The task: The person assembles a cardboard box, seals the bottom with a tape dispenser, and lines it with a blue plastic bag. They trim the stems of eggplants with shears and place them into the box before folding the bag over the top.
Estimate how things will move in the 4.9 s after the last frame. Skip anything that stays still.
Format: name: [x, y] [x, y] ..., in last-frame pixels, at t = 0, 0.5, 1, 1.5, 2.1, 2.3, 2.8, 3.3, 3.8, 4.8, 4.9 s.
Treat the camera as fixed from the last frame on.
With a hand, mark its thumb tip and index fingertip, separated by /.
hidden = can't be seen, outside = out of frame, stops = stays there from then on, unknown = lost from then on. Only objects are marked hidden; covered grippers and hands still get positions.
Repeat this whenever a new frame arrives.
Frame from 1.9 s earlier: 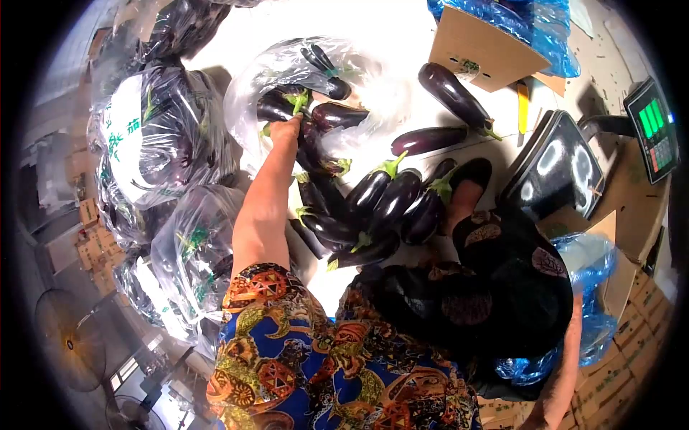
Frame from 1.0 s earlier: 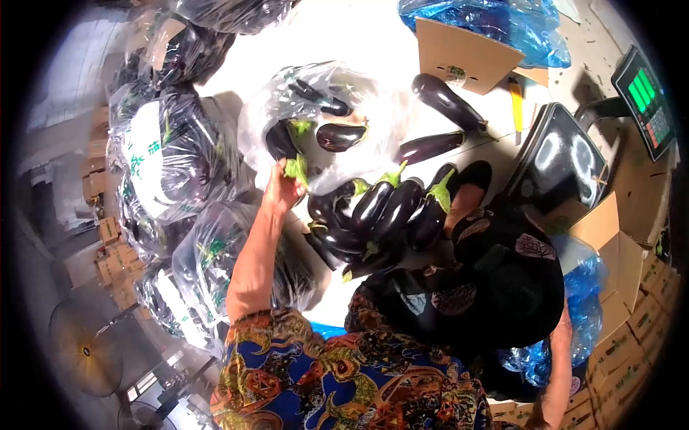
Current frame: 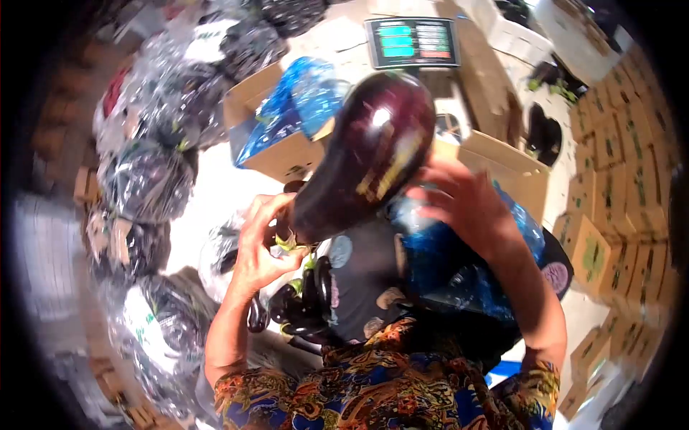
large scarred eggplant: [366, 156] [441, 205] [472, 192] [477, 238] [481, 245] [486, 240] [493, 262] [457, 210] [481, 216] [544, 236] [533, 236]
blue plastic liner bag: [463, 253] [463, 253] [463, 253] [463, 253] [463, 253] [454, 239] [464, 212] [460, 202] [455, 211] [451, 252] [451, 252]
left hand: [302, 250]/[291, 198] [342, 183]/[385, 146] [387, 204]/[428, 153] [398, 219]/[452, 184] [457, 188]/[463, 170] [451, 209]/[461, 179] [471, 141]/[469, 144] [475, 136]/[476, 139] [469, 146]/[467, 150] [557, 253]/[539, 196] [546, 253]/[528, 199]
right hand: [474, 171]/[428, 159] [506, 167]/[464, 167] [502, 236]/[496, 216] [524, 255]/[532, 213] [484, 251]/[485, 241] [489, 242]/[486, 229] [502, 288]/[501, 274] [447, 226]/[459, 214] [434, 225]/[451, 225] [516, 302]/[521, 304] [493, 317]/[507, 315]

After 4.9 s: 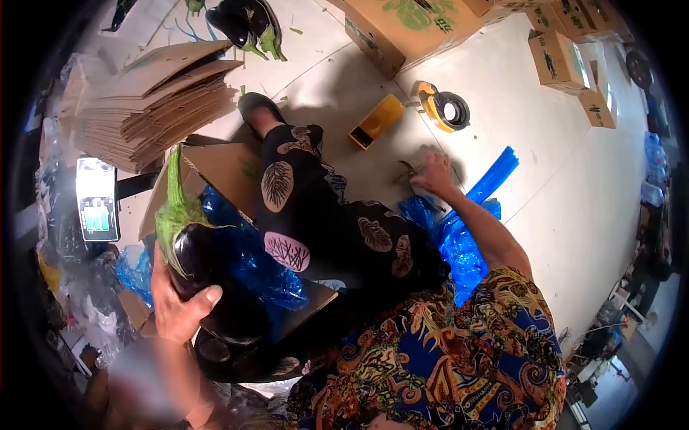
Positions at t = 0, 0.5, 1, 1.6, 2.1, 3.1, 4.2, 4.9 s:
large scarred eggplant: [210, 269] [220, 256] [222, 250] [209, 224] [207, 220] [229, 210] [176, 389] [197, 404]
blue plastic liner bag: [258, 258] [258, 258] [258, 258] [258, 258] [258, 258] [258, 258] [241, 251] [239, 257]
metal shears: [413, 177] [418, 170] [419, 147] [321, 157] [322, 158] [335, 183] hidden hidden
left hand: [216, 290]/[183, 230] [228, 268]/[196, 203] [242, 266]/[201, 191] [242, 244]/[201, 157] [234, 235]/[196, 158] [242, 225]/[212, 155] [162, 393]/[152, 332] [185, 404]/[172, 345]
right hand: [414, 177]/[426, 154] [435, 185]/[435, 156] [423, 176]/[418, 161] [364, 190]/[321, 120] [361, 193]/[323, 131] [346, 195]/[339, 169] [242, 286]/[229, 262] [214, 246]/[219, 243]

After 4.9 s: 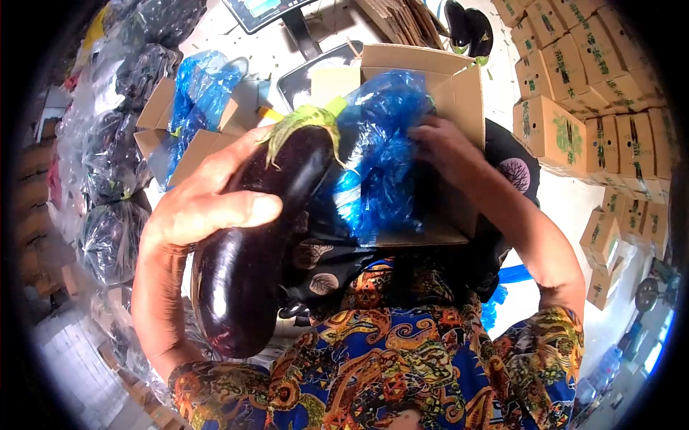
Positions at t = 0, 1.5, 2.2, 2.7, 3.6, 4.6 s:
large scarred eggplant: [264, 231] [416, 190] [378, 168] [337, 124] stops
open cardboard box: [404, 150] [404, 150] [404, 150] [409, 148] [339, 92] [350, 109]
blue plastic liner bag: [379, 156] [400, 133] [415, 126] [397, 144] [327, 103] [340, 105]
left hand: [270, 208]/[294, 136] [411, 205]/[452, 157] [377, 165]/[375, 166] [341, 100]/[308, 54] [311, 102]/[310, 56] [286, 54]/[287, 57]
right hand: [409, 126]/[404, 129] [408, 105]/[409, 100] [425, 39]/[422, 56] [457, 82]/[469, 57] [352, 65]/[350, 33] [401, 44]/[391, 51]

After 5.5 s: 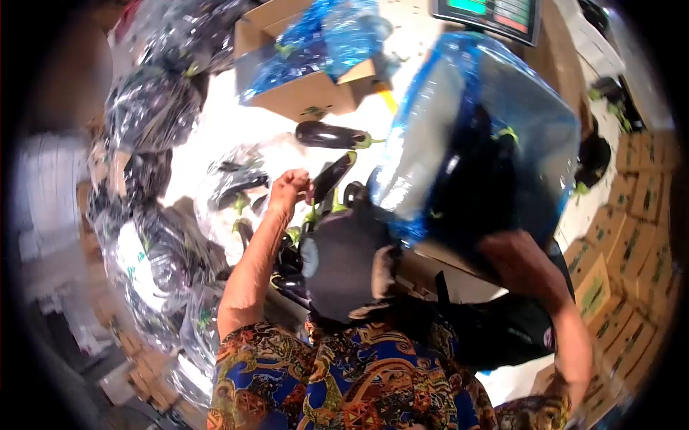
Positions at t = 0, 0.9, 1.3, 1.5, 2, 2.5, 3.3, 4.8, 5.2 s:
open cardboard box: [479, 167] [479, 154] [478, 155] [477, 152] [478, 155] [471, 159] [467, 165] [496, 175] [479, 166]
long blemished eggplant: [334, 137] [332, 139] [311, 162] [300, 150] [295, 143] [311, 133] stops
plump dark eggplant: hidden [356, 211] [356, 211] [356, 211] [356, 211] [356, 211] [356, 219] [504, 166] [508, 164]
left hand: [305, 175]/[306, 176] [320, 127]/[318, 137] [287, 159]/[305, 147] [264, 146]/[302, 126] [276, 136]/[300, 119] [293, 139]/[302, 140] [355, 222]/[326, 198] [493, 215]/[506, 222] [421, 113]/[423, 86]
right hand: [494, 257]/[486, 255] [486, 285]/[479, 260] [480, 286]/[478, 261] [472, 279]/[478, 264] [474, 279]/[477, 261] [473, 278]/[477, 259] [475, 275]/[476, 258] [479, 278]/[482, 264] [473, 273]/[471, 247]

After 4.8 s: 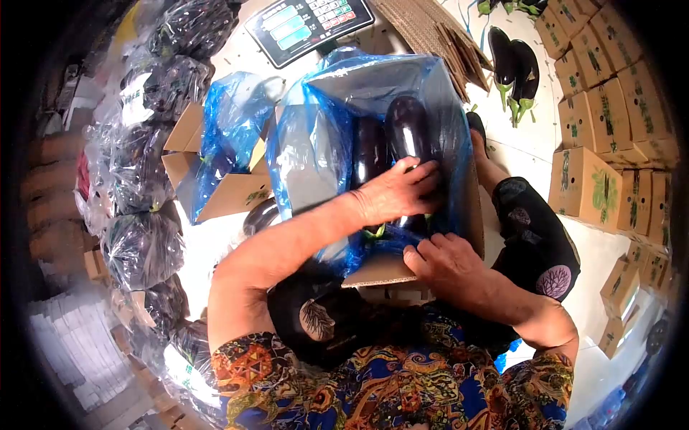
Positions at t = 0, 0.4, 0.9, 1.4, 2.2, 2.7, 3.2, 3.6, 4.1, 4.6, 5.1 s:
open cardboard box: [388, 172] [363, 178] [341, 186] [362, 168] [382, 174] [358, 150] [348, 152] [372, 169] [362, 176] [366, 176] [365, 171]
glossy green-stemmed eggplant: hidden hidden [306, 298] [308, 281] [378, 184] [381, 191] [381, 191] [381, 191] [381, 191] [360, 172] [267, 272]
left hand: [418, 204]/[437, 201] [267, 186]/[259, 163] [312, 294]/[294, 288] [313, 292]/[301, 279] [377, 216]/[399, 211] [312, 185]/[334, 155] [286, 152]/[259, 129] [318, 188]/[322, 181] [315, 178]/[325, 151] [361, 202]/[373, 195] [266, 299]/[251, 278]
right hand: [427, 271]/[419, 258] [417, 271]/[397, 250] [396, 276]/[407, 254] [430, 274]/[417, 256] [426, 274]/[419, 263] [433, 243]/[430, 195] [446, 210]/[437, 175] [474, 179]/[469, 125] [445, 181]/[434, 152] [429, 196]/[420, 185] [416, 203]/[408, 188]

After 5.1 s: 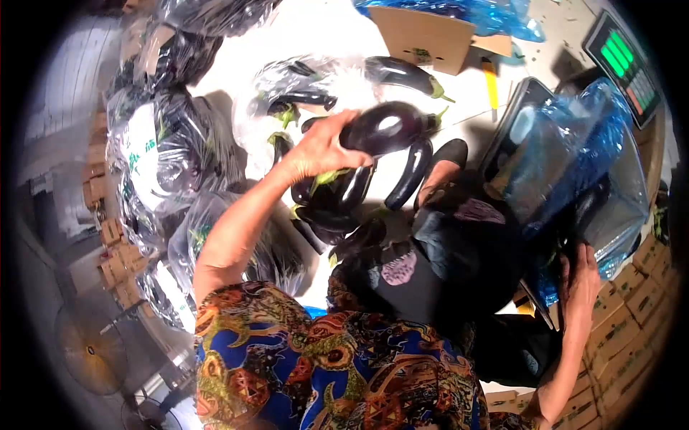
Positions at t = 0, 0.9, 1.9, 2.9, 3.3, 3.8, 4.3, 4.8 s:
open cardboard box: [571, 193] [565, 195] [583, 220] [596, 225] stops
plump dark eggplant: [587, 213] hidden hidden hidden [605, 222] [591, 213] [588, 210] [587, 206]
glossy green-stemmed eggplant: [379, 131] [318, 160] hidden hidden hidden hidden hidden hidden
slender dark eggplant: [410, 174] [414, 166] [637, 248] [623, 255] [563, 205] [558, 198] [568, 209] [565, 208]
left hand: [369, 163]/[363, 121] [410, 199]/[397, 175] [661, 275]/[638, 223] [605, 273]/[639, 244] [585, 219]/[580, 155] [569, 210]/[577, 151] [573, 228]/[600, 162] [575, 223]/[603, 152]
right hand: [570, 257]/[577, 242] [565, 267]/[573, 249] [554, 265]/[563, 252] unknown

